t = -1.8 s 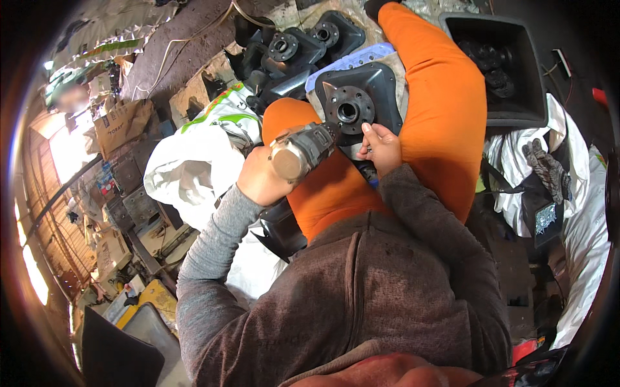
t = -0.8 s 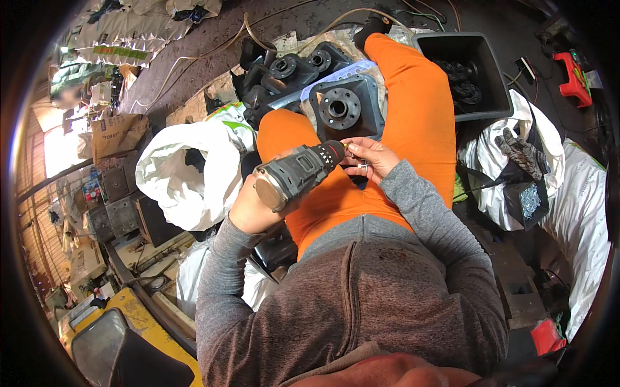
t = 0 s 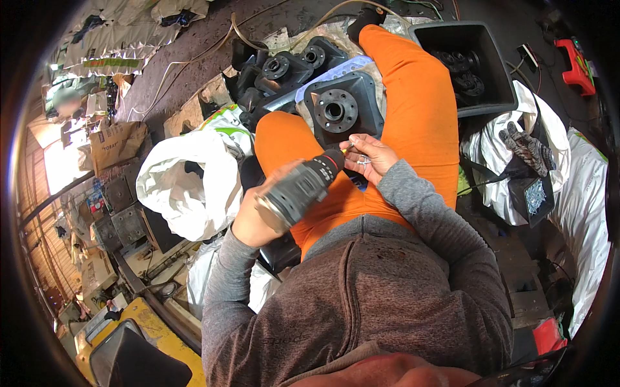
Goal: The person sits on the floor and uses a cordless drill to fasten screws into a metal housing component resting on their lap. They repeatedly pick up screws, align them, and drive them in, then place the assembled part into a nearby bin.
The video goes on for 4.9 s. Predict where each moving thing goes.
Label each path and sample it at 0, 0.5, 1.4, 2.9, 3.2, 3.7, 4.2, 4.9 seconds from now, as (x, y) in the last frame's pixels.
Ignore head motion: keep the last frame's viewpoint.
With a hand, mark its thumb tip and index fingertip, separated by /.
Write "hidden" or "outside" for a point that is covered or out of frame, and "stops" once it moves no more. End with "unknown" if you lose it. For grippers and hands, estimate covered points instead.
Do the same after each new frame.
grey cordless drill: (298, 192) (295, 154) (302, 148) (276, 188) (268, 186) (270, 153) (290, 117) (298, 125)
left hand: (302, 209)/(302, 167) (301, 175)/(299, 148) (311, 160)/(313, 134) (287, 218)/(284, 194) (276, 220)/(275, 197) (282, 175)/(284, 151) (299, 136)/(299, 114) (299, 132)/(305, 108)
right hand: (354, 138)/(352, 138) (350, 133)/(347, 134) (343, 134)/(338, 141) (351, 151)/(345, 151) (349, 151)/(343, 154) (358, 131)/(351, 134) (345, 120)/(347, 119) (347, 124)/(344, 124)

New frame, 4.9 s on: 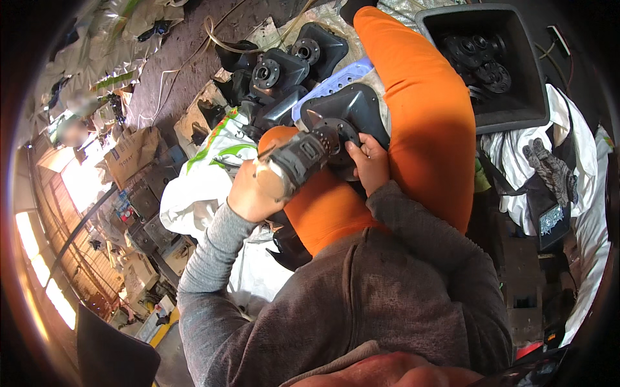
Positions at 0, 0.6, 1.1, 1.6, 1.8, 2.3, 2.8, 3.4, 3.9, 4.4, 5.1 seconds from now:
grey cordless drill: (294, 162) (331, 232) (319, 223) (319, 223) (319, 223) (319, 223) (319, 223) (323, 211) (277, 243) (296, 247) (295, 250)
black square housing with round flange: (342, 126) (313, 88) (306, 57) (310, 40) stops
black square housing: hidden hidden hidden (224, 179) (196, 230) (307, 140) (346, 136) (340, 143) stops
round black flange with holes: hidden hidden hidden hidden hidden hidden (459, 35) (344, 132) (340, 145) stops
handful of silver screws: hidden hidden hidden hidden (416, 81) hidden hidden hidden (386, 171) (375, 196) (369, 201)
left hand: (292, 186)/(295, 156) (322, 249)/(320, 224) (232, 169)/(220, 167) (222, 171)/(219, 170) (190, 222)/(189, 223) (243, 115)/(248, 113) (304, 145)/(295, 127) (322, 229)/(315, 205) (297, 262)/(285, 240) (313, 265)/(300, 242) (311, 265)/(299, 245)
right hand: (348, 144)/(347, 141) (332, 90)/(336, 83) (324, 35)/(327, 45) (332, 46)/(331, 46) (407, 53)/(395, 47) (484, 62)/(488, 51) (454, 56)/(468, 36) (360, 151)/(351, 140) (386, 146)/(357, 140) (381, 163)/(343, 161) (362, 179)/(357, 177)

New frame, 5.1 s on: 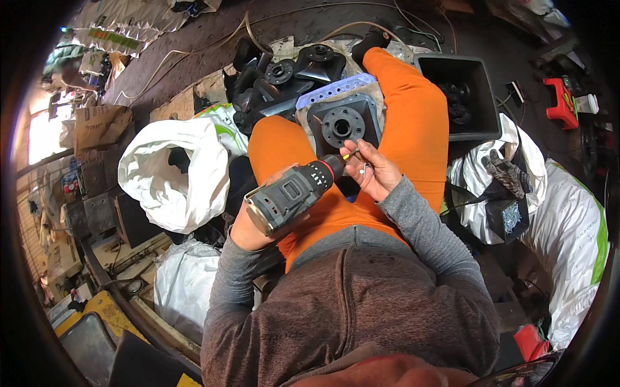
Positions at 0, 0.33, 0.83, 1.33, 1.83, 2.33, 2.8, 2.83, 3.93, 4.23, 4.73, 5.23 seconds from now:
grey cordless drill: (291, 195) (291, 198) (276, 181) (281, 140) (274, 121) (273, 117) (288, 117) (288, 118) (295, 117) (258, 122) (294, 177) (279, 186)
round black flange with holes: (342, 127) (342, 127) (342, 127) (339, 127) (333, 123) (329, 123) (335, 127) (335, 129) (331, 123) (332, 118) stops
left hand: (305, 216)/(303, 182) (298, 214)/(297, 174) (287, 196)/(286, 166) (285, 161)/(284, 139) (285, 144)/(280, 128) (283, 142)/(279, 127) (288, 136)/(290, 118) (288, 137)/(290, 119) (304, 138)/(295, 123) (276, 146)/(272, 132) (306, 202)/(305, 168) (291, 207)/(290, 178)
right hand: (362, 146)/(357, 144) (357, 145)/(351, 146) (359, 150)/(349, 149) (354, 126)/(355, 134) (346, 130)/(346, 135) (342, 129)/(343, 134) (347, 135)/(353, 140) (346, 136)/(352, 142) (342, 129)/(351, 128) (348, 123)/(352, 124) (372, 135)/(347, 137) (353, 157)/(344, 152)

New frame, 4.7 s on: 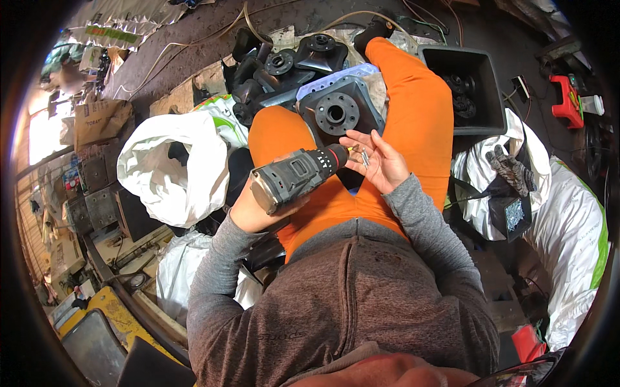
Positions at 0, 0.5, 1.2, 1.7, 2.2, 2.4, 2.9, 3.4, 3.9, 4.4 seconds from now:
grey cordless drill: (294, 177) (279, 186) (278, 180) (290, 137) (319, 125) (305, 134) (294, 143) (302, 184) (289, 184) (289, 183)
handful of silver screws: (364, 158) (364, 172) (356, 169) hidden hidden hidden hidden (366, 165) (369, 172) (364, 169)
left hand: (306, 203)/(305, 168) (291, 208)/(290, 178) (285, 205)/(286, 172) (284, 161)/(285, 139) (302, 141)/(307, 118) (297, 151)/(300, 129) (290, 166)/(290, 146) (309, 213)/(315, 182) (293, 215)/(297, 185) (295, 210)/(298, 166)
right hand: (375, 132)/(350, 134) (355, 154)/(346, 148) (348, 150)/(338, 146) (350, 123)/(349, 133) (344, 125)/(350, 135) (343, 125)/(349, 135) (341, 126)/(345, 134) (381, 137)/(352, 142) (361, 152)/(351, 146) (356, 149)/(348, 147)

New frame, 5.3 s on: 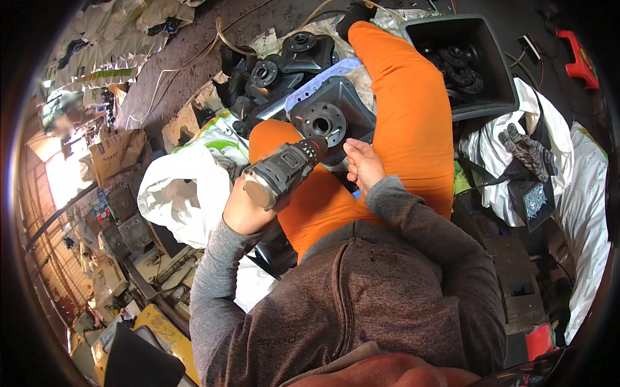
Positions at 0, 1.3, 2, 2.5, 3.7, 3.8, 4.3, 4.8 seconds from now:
grey cordless drill: (282, 171) (276, 166) (287, 192) (290, 193) (281, 136) (278, 134) (288, 149) (311, 219)
round black flange with holes: (323, 124) (323, 119) (322, 124) (322, 124) (324, 129) (324, 129) (326, 131) (335, 113)
left hand: (292, 193)/(287, 165) (294, 195)/(293, 168) (294, 223)/(292, 197) (293, 217)/(290, 189) (281, 154)/(278, 124) (278, 151)/(278, 120) (283, 152)/(289, 122) (310, 232)/(306, 191)
right hand: (345, 143)/(345, 143) (342, 131)/(338, 134) (359, 143)/(341, 142) (350, 142)/(343, 141) (339, 135)/(337, 141) (338, 137)/(336, 144) (338, 141)/(341, 151) (347, 121)/(349, 127)

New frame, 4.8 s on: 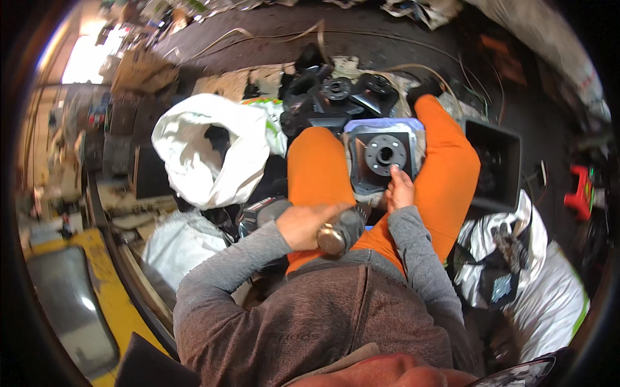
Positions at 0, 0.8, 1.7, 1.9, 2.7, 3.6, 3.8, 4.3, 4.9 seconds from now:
grey cordless drill: (325, 230) (309, 232) (309, 232) (309, 232) (309, 232) (322, 225) (324, 220) (333, 217) (324, 214)
black square housing: hidden hidden (219, 154) (198, 170) (378, 165) stops
round black flange with holes: hidden hidden hidden (482, 172) (488, 137) (382, 163) stops
left hand: (331, 239)/(348, 202) (232, 234)/(228, 228) (207, 140)/(207, 143) (175, 166)/(175, 166) (364, 191)/(364, 176) (319, 238)/(326, 203) (325, 240)/(333, 201) (334, 238)/(345, 198) (326, 229)/(336, 187)
right hand: (392, 166)/(390, 172) (399, 157)/(394, 153) (497, 215)/(496, 216) (482, 180)/(486, 177) (475, 156)/(486, 146) (432, 174)/(405, 160) (435, 176)/(407, 157) (433, 175)/(406, 154) (420, 168)/(415, 151)

